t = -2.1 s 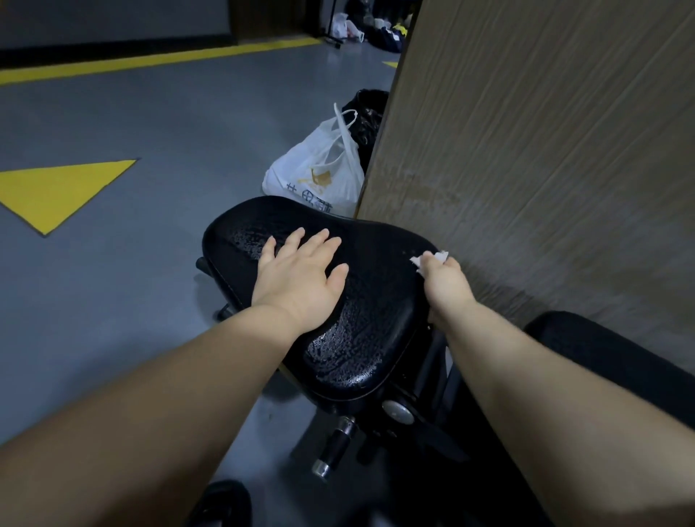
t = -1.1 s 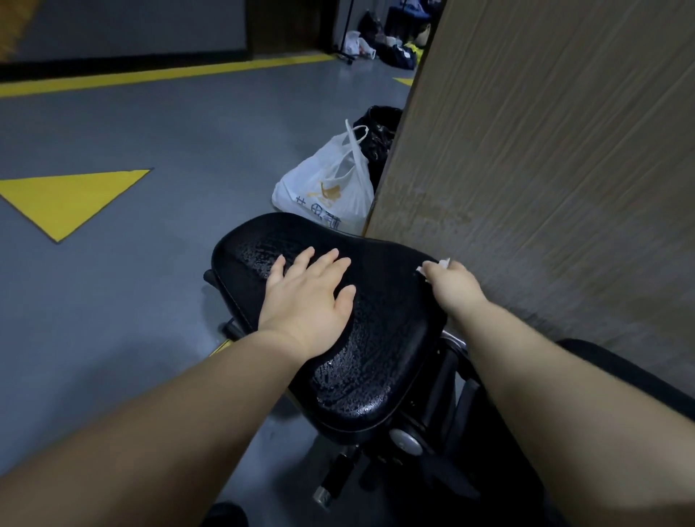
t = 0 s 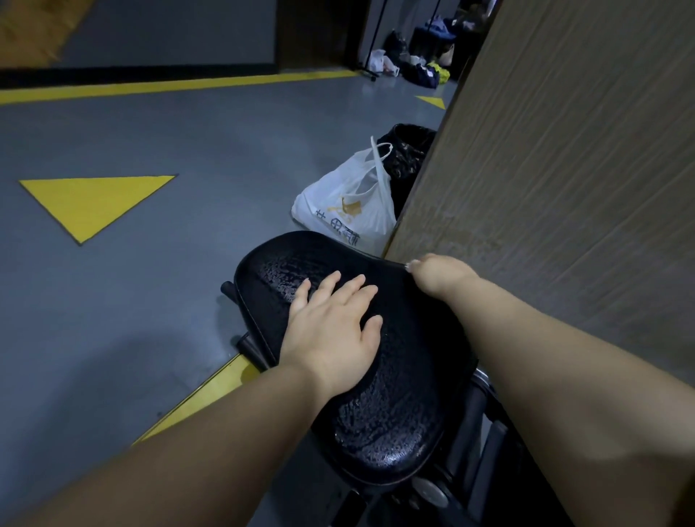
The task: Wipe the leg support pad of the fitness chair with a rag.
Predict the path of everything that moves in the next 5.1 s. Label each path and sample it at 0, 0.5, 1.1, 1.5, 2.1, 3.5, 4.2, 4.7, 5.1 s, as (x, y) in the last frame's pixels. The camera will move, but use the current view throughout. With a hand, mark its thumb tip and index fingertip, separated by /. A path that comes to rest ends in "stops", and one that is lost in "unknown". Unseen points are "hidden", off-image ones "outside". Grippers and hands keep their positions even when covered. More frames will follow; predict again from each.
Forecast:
pale pink rag: (409, 266) (493, 328) (432, 273) (378, 259) (368, 269) (237, 261) (235, 268) (253, 303) (260, 279)
left hand: (377, 307)/(375, 275) (376, 306)/(374, 275) (375, 306)/(375, 275) (373, 305)/(375, 276) (392, 315)/(390, 274) (263, 273)/(246, 274) (262, 284)/(253, 262) (293, 347)/(269, 304) (307, 331)/(287, 286)
right hand: (417, 257)/(418, 263) (446, 283)/(446, 305) (432, 270)/(438, 283) (376, 259)/(385, 261) (414, 302)/(401, 274) (411, 294)/(402, 265) (412, 293)/(402, 266) (410, 295)/(400, 268) (410, 294)/(400, 273)

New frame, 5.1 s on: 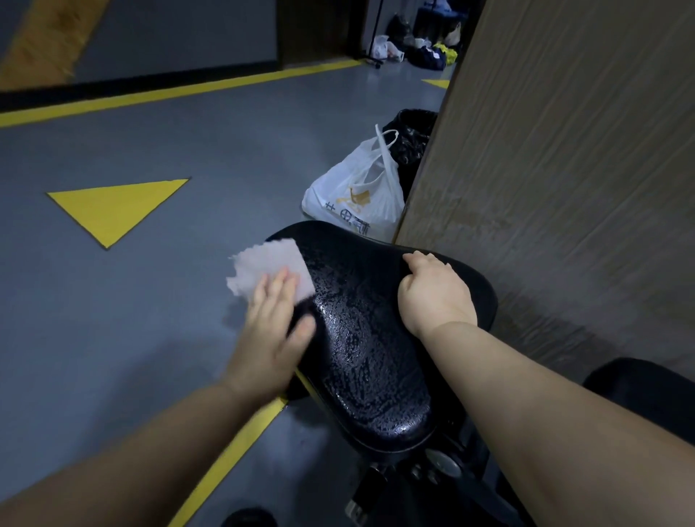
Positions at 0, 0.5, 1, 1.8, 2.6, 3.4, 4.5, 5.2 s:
pale pink rag: (269, 267) (306, 259) (350, 355) (351, 330) (336, 283) (326, 256) (382, 304) (366, 327)
left hand: (315, 314)/(296, 273) (315, 290)/(329, 263) (363, 444)/(372, 379) (376, 420)/(380, 353) (369, 346)/(365, 297) (355, 296)/(354, 265) (408, 371)/(416, 322) (361, 276)/(361, 252)
right hand: (416, 275)/(406, 256) (417, 276)/(407, 256) (418, 277)/(406, 257) (418, 277)/(407, 257) (419, 279)/(406, 258) (422, 275)/(407, 251) (424, 265)/(405, 250) (367, 303)/(359, 268)

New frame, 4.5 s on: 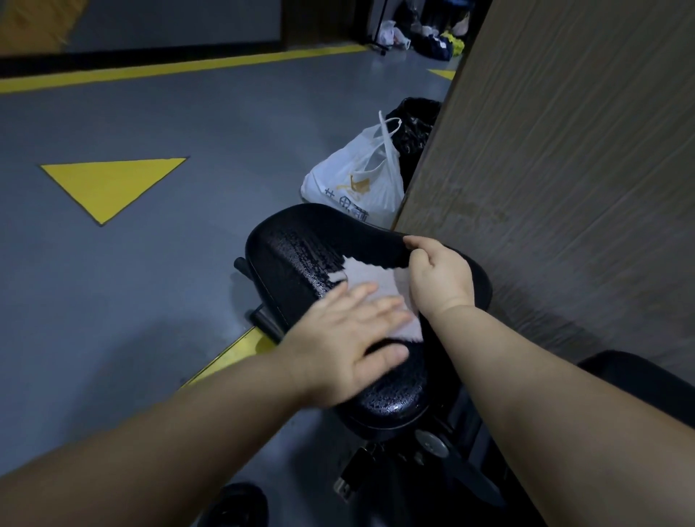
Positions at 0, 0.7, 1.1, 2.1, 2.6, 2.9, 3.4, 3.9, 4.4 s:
pale pink rag: (380, 286) (363, 309) (428, 262) (451, 271) (392, 364) (440, 286) (362, 380) (412, 265) (354, 341)
left hand: (403, 351)/(412, 305) (360, 259)/(361, 235) (363, 269)/(360, 238) (362, 268)/(360, 239) (360, 269)/(360, 239) (361, 267)/(359, 240) (358, 264)/(360, 242) (358, 260)/(362, 242) (354, 259)/(360, 244)
right hand: (422, 251)/(404, 236) (365, 285)/(358, 251) (436, 257)/(438, 240) (457, 271)/(465, 255) (388, 380)/(387, 331) (447, 284)/(450, 260) (359, 413)/(365, 355) (415, 261)/(423, 239) (356, 360)/(367, 323)

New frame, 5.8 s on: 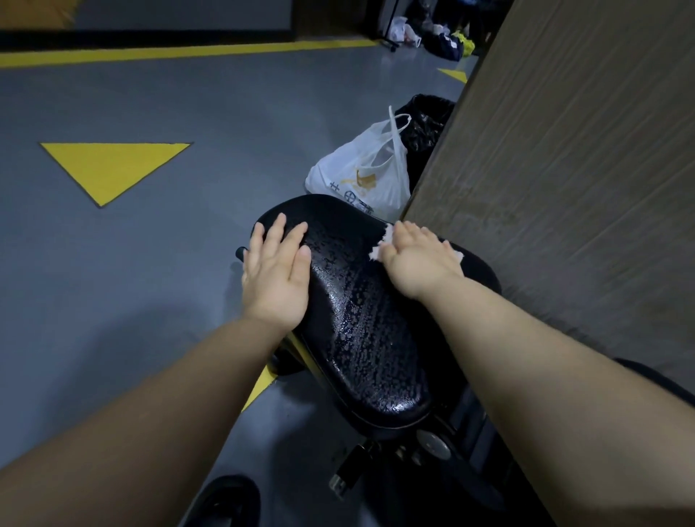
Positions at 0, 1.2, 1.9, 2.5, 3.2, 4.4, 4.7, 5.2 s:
pale pink rag: (383, 242) (299, 269) (317, 250) (308, 272) (378, 343) (488, 299) (493, 295) (478, 314)
left hand: (301, 244)/(303, 221) (273, 250)/(265, 220) (276, 254)/(265, 222) (275, 251)/(266, 221) (356, 259)/(353, 230) (472, 295)/(482, 278) (470, 294)/(481, 277) (463, 307)/(465, 285)
right hand: (387, 243)/(398, 221) (300, 285)/(301, 240) (315, 252)/(323, 219) (307, 277)/(310, 235) (375, 360)/(387, 311) (482, 297)/(485, 289) (487, 296)/(495, 280) (466, 310)/(495, 301)

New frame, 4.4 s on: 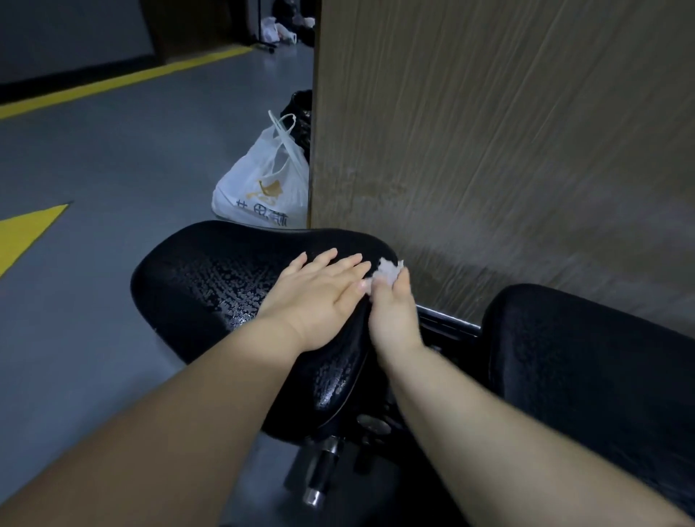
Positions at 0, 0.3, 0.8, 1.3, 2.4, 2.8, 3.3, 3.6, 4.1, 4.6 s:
pale pink rag: (386, 273) (388, 268) (377, 290) (309, 390) (216, 353) (189, 306) (203, 296) (240, 274) (259, 239) (261, 281)
left hand: (360, 277)/(371, 256) (359, 276)/(370, 255) (350, 292)/(356, 268) (278, 321)/(307, 286) (211, 378)/(182, 325) (187, 311)/(144, 300) (200, 304)/(175, 269) (233, 281)/(224, 247) (249, 240)/(247, 213) (234, 228)/(268, 226)
right hand: (376, 273)/(384, 263) (379, 272)/(389, 252) (361, 291)/(392, 272) (299, 435)/(319, 366) (259, 320)/(245, 284) (226, 342)/(225, 299) (241, 326)/(234, 287) (254, 320)/(240, 277) (281, 305)/(270, 260) (254, 292)/(260, 253)

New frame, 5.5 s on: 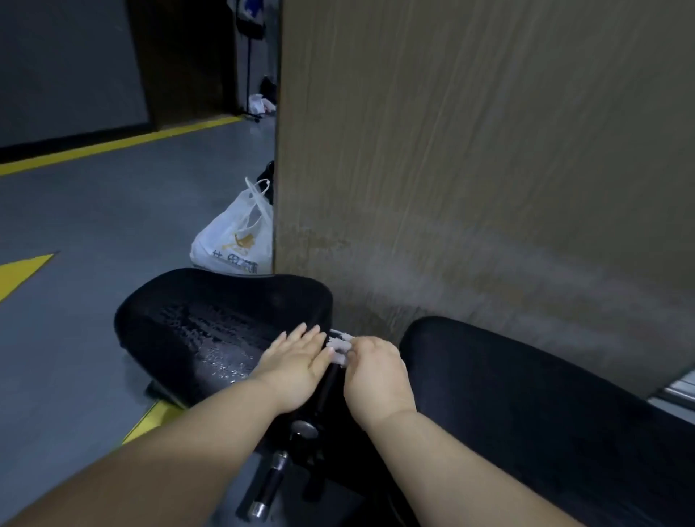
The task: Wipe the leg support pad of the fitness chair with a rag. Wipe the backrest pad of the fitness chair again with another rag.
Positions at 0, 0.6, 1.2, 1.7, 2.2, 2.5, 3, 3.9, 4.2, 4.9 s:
pale pink rag: (339, 347) (485, 444) (579, 472) (657, 498) outside outside outside outside outside outside
left hand: (328, 344)/(324, 323) (475, 461)/(437, 459) (586, 488)/(556, 428) outside/(666, 471) outside outside outside outside outside outside
right hand: (350, 354)/(343, 350) (544, 485)/(531, 432) outside/(655, 474) outside outside outside outside outside outside outside

